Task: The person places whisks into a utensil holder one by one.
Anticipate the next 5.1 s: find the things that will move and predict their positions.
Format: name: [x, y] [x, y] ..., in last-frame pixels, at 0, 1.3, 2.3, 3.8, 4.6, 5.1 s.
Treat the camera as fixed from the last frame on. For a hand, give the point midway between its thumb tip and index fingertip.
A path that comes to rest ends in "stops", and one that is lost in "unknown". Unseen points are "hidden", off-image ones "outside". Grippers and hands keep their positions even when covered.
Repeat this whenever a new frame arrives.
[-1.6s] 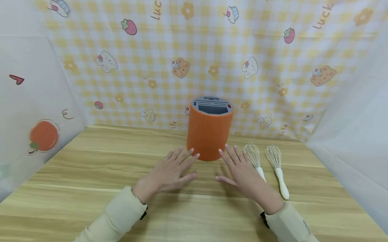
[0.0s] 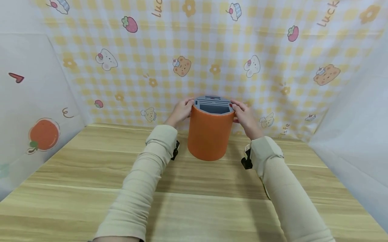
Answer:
orange utensil holder with gray top: [210, 130] [210, 131] [210, 136] [212, 149] [213, 155] [213, 157]
left hand: [192, 98] [193, 97] [191, 102] [190, 114] [189, 119] [189, 121]
right hand: [231, 101] [231, 103] [232, 108] [238, 121] [240, 126] [240, 127]

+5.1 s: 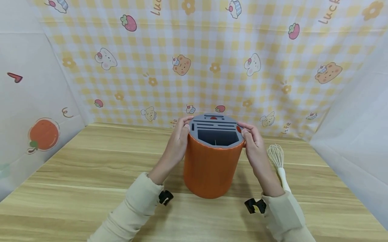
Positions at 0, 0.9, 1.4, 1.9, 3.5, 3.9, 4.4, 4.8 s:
white whisk: [281, 169] [281, 169] [281, 169] [282, 170] [286, 158] [291, 145] [292, 133] [293, 129]
right hand: [240, 126] [254, 131] [280, 153] [282, 170] [284, 161] [286, 144] [291, 132] [293, 127]

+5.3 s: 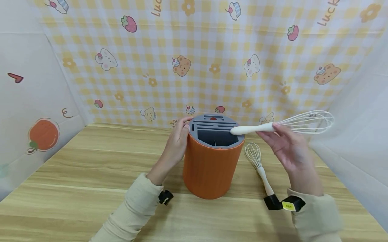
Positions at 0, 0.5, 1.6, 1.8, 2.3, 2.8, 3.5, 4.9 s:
white whisk: [276, 126] [246, 131] [216, 142] [215, 141] [213, 142] stops
right hand: [274, 124] [243, 131] [223, 137] [219, 141] [219, 140] [220, 140] [258, 124] [259, 170]

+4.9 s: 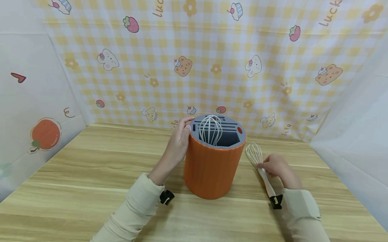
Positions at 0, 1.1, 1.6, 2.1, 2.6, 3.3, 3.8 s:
white whisk: [261, 169] [260, 164] [262, 155] [272, 147] [283, 137] [279, 126] [258, 130]
right hand: [260, 170] [257, 165] [261, 154] [273, 146] [283, 134] [281, 124] [259, 126]

